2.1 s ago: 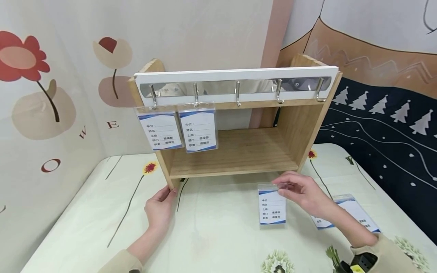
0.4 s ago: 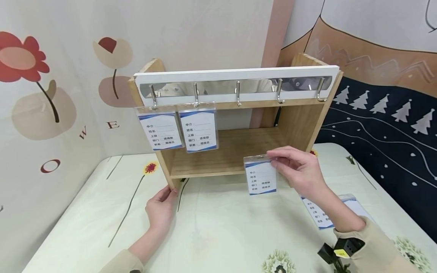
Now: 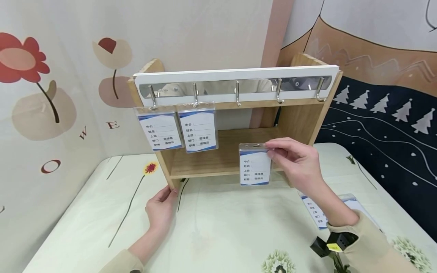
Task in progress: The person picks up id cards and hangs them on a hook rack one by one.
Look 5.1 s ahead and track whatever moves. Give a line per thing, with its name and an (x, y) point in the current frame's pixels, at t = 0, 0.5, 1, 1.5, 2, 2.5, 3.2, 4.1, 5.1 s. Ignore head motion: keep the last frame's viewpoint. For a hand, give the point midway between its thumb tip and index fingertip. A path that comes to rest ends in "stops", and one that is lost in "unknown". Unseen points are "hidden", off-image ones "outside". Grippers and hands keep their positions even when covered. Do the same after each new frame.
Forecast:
blue and white ID card in clear sleeve: (255, 165) (253, 149) (241, 141) (235, 131) (238, 132) (240, 135) (237, 131) (238, 127) (238, 127)
right hand: (262, 151) (259, 136) (249, 125) (243, 110) (243, 105) (244, 104) (242, 105) (263, 154) (292, 180)

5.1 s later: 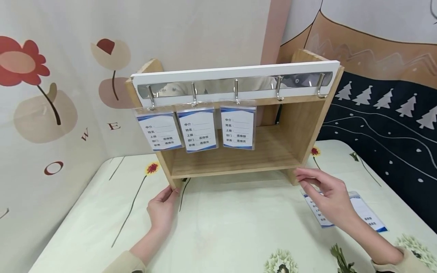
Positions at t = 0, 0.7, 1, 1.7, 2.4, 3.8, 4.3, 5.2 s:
right hand: (294, 179) (309, 185) (312, 185) (318, 181) (315, 189) (314, 192) (316, 191) (317, 184)

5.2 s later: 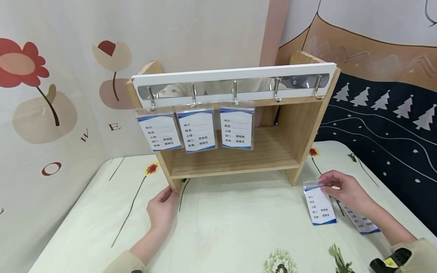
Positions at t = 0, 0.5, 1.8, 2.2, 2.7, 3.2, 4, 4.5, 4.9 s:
blue and white ID card in clear sleeve: (320, 203) (316, 204) (311, 190) (307, 187) (298, 176) (296, 170) (290, 159) (289, 147) (285, 143)
right hand: (316, 185) (311, 184) (310, 171) (305, 168) (299, 159) (296, 153) (294, 140) (295, 126) (291, 121)

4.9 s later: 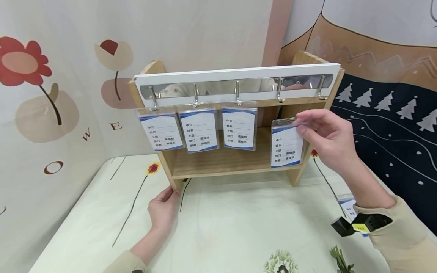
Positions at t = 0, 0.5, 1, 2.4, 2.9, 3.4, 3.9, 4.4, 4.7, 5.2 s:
blue and white ID card in clear sleeve: (287, 143) (282, 136) (284, 130) (276, 127) stops
right hand: (293, 121) (290, 115) (290, 105) (280, 105) (295, 118) (313, 136) (331, 147) (348, 163) (348, 170) (347, 177)

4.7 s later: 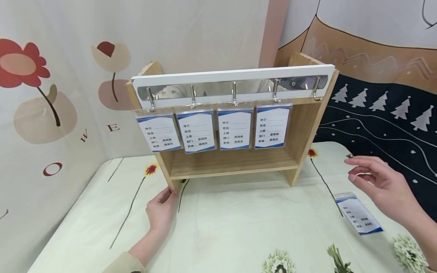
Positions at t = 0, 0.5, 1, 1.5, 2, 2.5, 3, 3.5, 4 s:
right hand: (344, 169) (343, 176) (344, 192) stops

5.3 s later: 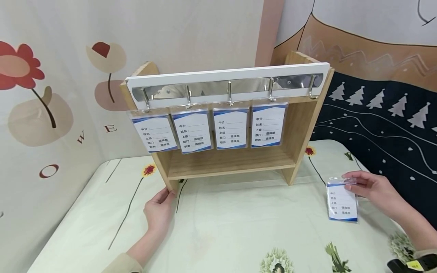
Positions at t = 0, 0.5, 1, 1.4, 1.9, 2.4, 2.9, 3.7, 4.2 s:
blue and white ID card in clear sleeve: (341, 200) (339, 193) (332, 187) (329, 177) (325, 169) (324, 161) (320, 151) (315, 132) (314, 124)
right hand: (339, 184) (339, 177) (333, 170) (333, 162) (328, 153) (328, 144) (324, 132) (322, 110) (323, 100)

